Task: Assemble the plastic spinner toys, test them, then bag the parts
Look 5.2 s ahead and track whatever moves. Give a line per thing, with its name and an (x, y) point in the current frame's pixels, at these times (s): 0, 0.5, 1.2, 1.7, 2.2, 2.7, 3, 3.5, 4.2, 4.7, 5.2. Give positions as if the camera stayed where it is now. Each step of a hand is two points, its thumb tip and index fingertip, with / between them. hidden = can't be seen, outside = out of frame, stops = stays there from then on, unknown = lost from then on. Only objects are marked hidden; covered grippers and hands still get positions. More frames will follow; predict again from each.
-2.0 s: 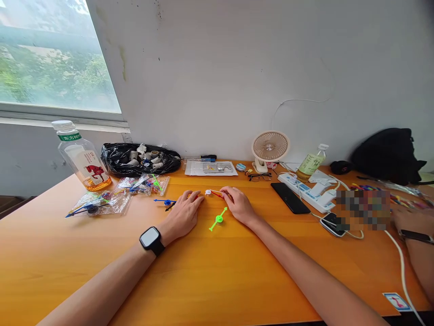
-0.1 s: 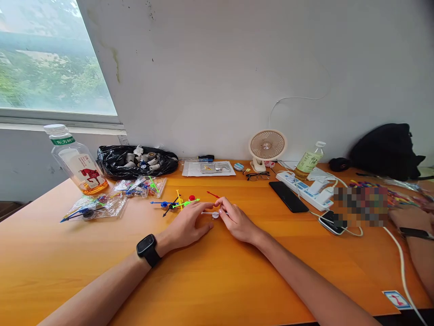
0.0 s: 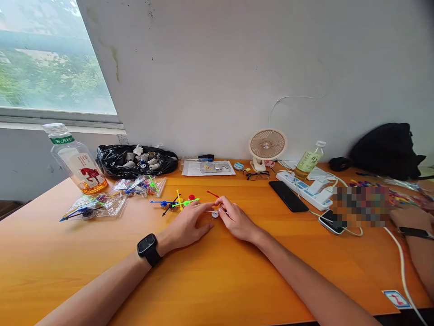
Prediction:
green arrow spinner: (186, 203) (186, 203) (186, 203) (186, 203) (186, 203) hidden hidden hidden (192, 198) (190, 196) (191, 191)
red plastic arrow: (213, 193) (213, 193) (213, 193) (213, 193) (213, 193) (219, 198) (222, 199) (230, 200) (233, 184) (237, 183) (237, 182)
left hand: (211, 225)/(218, 207) (213, 221)/(218, 220) (215, 228)/(216, 225) (216, 231)/(218, 223) (195, 201)/(202, 196) (197, 202)/(200, 201) (202, 206)/(205, 192) (201, 207)/(209, 194) (194, 200)/(195, 192) stops
right hand: (219, 209)/(216, 208) (219, 215)/(216, 212) (219, 216)/(216, 211) (227, 206)/(227, 206) (235, 193)/(237, 205) (232, 205)/(225, 205) (230, 205)/(221, 199) (233, 203)/(228, 202) (239, 195)/(238, 198) (240, 194)/(234, 195) (241, 191)/(235, 194)

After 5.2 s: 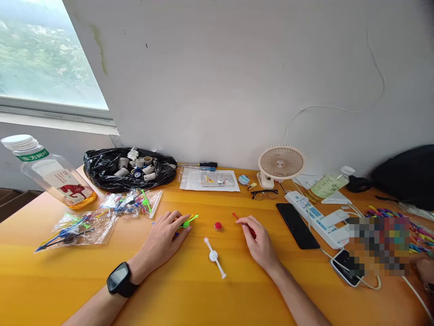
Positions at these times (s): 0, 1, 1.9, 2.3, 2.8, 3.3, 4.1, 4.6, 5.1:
green arrow spinner: (186, 224) (186, 242) (180, 235) stops
white arrow spinner: (213, 256) (213, 256) (209, 244) (196, 236) (181, 228) (181, 228) (181, 228) (181, 228) hidden
red plastic arrow: (242, 222) (242, 232) (229, 226) (221, 222) (212, 246) (209, 252) (213, 252) (214, 253) (214, 258)
red round spinner base: (218, 225) (218, 225) (218, 225) (219, 226) (211, 247) (211, 250) (213, 250) (214, 251) (213, 256)
left hand: (189, 228)/(193, 218) (203, 279)/(215, 241) (214, 292)/(223, 272) (194, 243)/(200, 234) (204, 261)/(214, 251) (204, 251)/(209, 249) (207, 256)/(215, 253) (207, 258)/(213, 259) (204, 252)/(209, 233)
right hand: (244, 223)/(238, 224) (241, 227)/(238, 228) (236, 232)/(228, 231) (227, 245)/(220, 226) (225, 251)/(214, 251) (216, 250)/(216, 249) (218, 245)/(218, 244) (217, 246)/(218, 250) (227, 242)/(227, 227)

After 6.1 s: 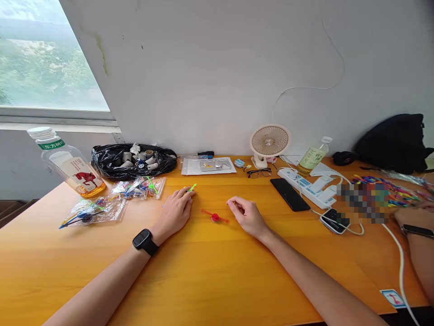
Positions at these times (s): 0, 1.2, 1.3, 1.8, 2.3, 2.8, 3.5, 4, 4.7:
green arrow spinner: (192, 188) (197, 193) (197, 192) (198, 192) (217, 203) (213, 204) stops
white arrow spinner: hidden (195, 197) (195, 195) (197, 195) (215, 211) (210, 209) stops
clear plastic bag: (209, 165) (209, 165) (207, 164) (203, 150) (216, 153) (218, 156) (229, 175) (231, 179) (208, 161)
left hand: (191, 200)/(197, 194) (196, 195)/(203, 192) (196, 195)/(203, 192) (197, 196)/(204, 192) (215, 211)/(222, 198) (213, 153)/(213, 145) (206, 159)/(207, 160) (208, 162)/(207, 164) (202, 162)/(221, 154)
right hand: (229, 203)/(228, 209) (205, 173)/(199, 173) (205, 173)/(198, 175) (216, 148)/(213, 147) (230, 143)/(227, 142) (231, 142)/(228, 141) (224, 152)/(217, 151) (215, 153)/(210, 162) (213, 150)/(216, 153)

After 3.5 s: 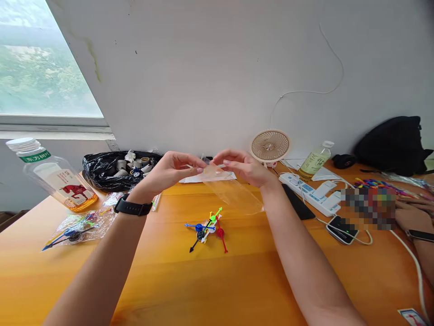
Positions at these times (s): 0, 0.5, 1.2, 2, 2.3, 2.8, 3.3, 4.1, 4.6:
green arrow spinner: (214, 218) (214, 218) (214, 218) (214, 218) (214, 218) (214, 218) (214, 218) (206, 230) hidden
clear plastic bag: (231, 188) (233, 195) (207, 174) (205, 177) (209, 174) (213, 173) (209, 174) (182, 182) (183, 183)
left hand: (205, 171)/(206, 170) (206, 173)/(206, 175) (201, 175)/(221, 163) (199, 191)/(214, 180) (189, 194)/(209, 182) (174, 143)/(189, 151) (209, 190)/(209, 161) (193, 177)/(187, 165) (194, 179)/(191, 166)
right hand: (223, 162)/(216, 160) (215, 165)/(209, 174) (212, 162)/(215, 164) (227, 208)/(199, 181) (233, 211)/(207, 189) (216, 164)/(209, 170) (211, 159)/(210, 168) (213, 236)/(209, 225) (210, 233)/(206, 229)

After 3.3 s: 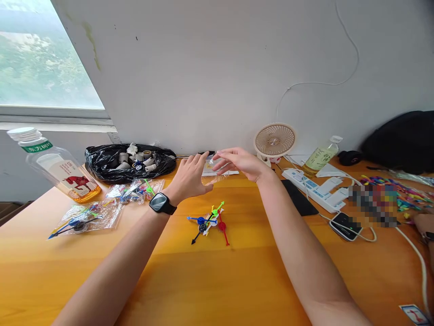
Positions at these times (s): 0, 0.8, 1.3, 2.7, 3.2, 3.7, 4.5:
green arrow spinner: (216, 212) (209, 223) hidden (218, 213) stops
blue arrow spinner: (201, 220) (201, 220) (199, 221) (192, 209) stops
black arrow spinner: (203, 227) (203, 227) (201, 227) (211, 195) (221, 180) (220, 181) (202, 177)
yellow arrow spinner: (208, 223) hidden hidden (222, 195) (231, 182) (229, 183) (208, 177)
clear plastic bag: (212, 167) (185, 176) (186, 176) (192, 179) (193, 180) (199, 180) (203, 174)
left hand: (212, 184)/(213, 154) (196, 171)/(190, 159) (197, 173)/(194, 160) (201, 187)/(204, 168) (201, 193)/(209, 173) (206, 197)/(219, 173) (198, 186)/(209, 170)
right hand: (215, 152)/(213, 161) (215, 229)/(211, 218) (213, 226)/(209, 222) (219, 192)/(224, 190) (230, 181)/(234, 180) (227, 181)/(231, 181) (217, 184)/(216, 180)

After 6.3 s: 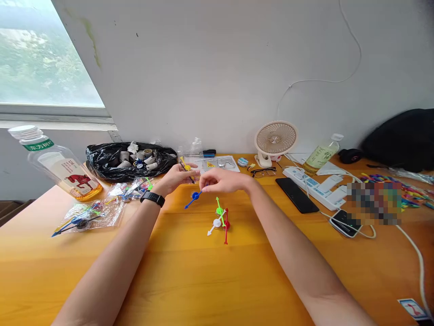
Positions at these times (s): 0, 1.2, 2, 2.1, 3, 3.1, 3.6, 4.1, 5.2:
green arrow spinner: (220, 211) (220, 211) (218, 200) (217, 194) (221, 169) (219, 170) (210, 185) (198, 174) (207, 176)
white arrow spinner: (217, 223) (217, 223) (217, 223) (217, 223) (217, 223) (217, 223) (217, 223) (212, 219) (215, 171)
blue arrow spinner: (195, 196) (191, 157) (192, 171) (193, 171) (208, 183) (208, 184) (204, 185) (194, 176) (202, 180)
black arrow spinner: (186, 170) (183, 161) (189, 172) (190, 173) (204, 180) (205, 181) (197, 184) (191, 178) (198, 179)
yellow arrow spinner: (187, 168) (180, 155) (191, 169) (192, 169) (208, 179) (209, 180) (202, 183) (192, 171) (202, 174)
clear plastic bag: (193, 156) (184, 148) (195, 162) (195, 162) (214, 177) (214, 178) (206, 180) (197, 170) (207, 171)
left hand: (200, 172)/(197, 167) (193, 155)/(194, 153) (205, 173)/(201, 166) (206, 174)/(202, 167) (220, 189)/(219, 178) (221, 189)/(220, 181) (209, 173)/(208, 167) (205, 177)/(203, 169) (216, 185)/(216, 172)
right hand: (204, 192)/(203, 193) (228, 147)/(223, 148) (215, 193)/(212, 189) (219, 186)/(213, 182) (225, 158)/(216, 158) (223, 158)/(216, 158) (226, 145)/(223, 148) (208, 219)/(207, 214) (216, 158)/(213, 162)

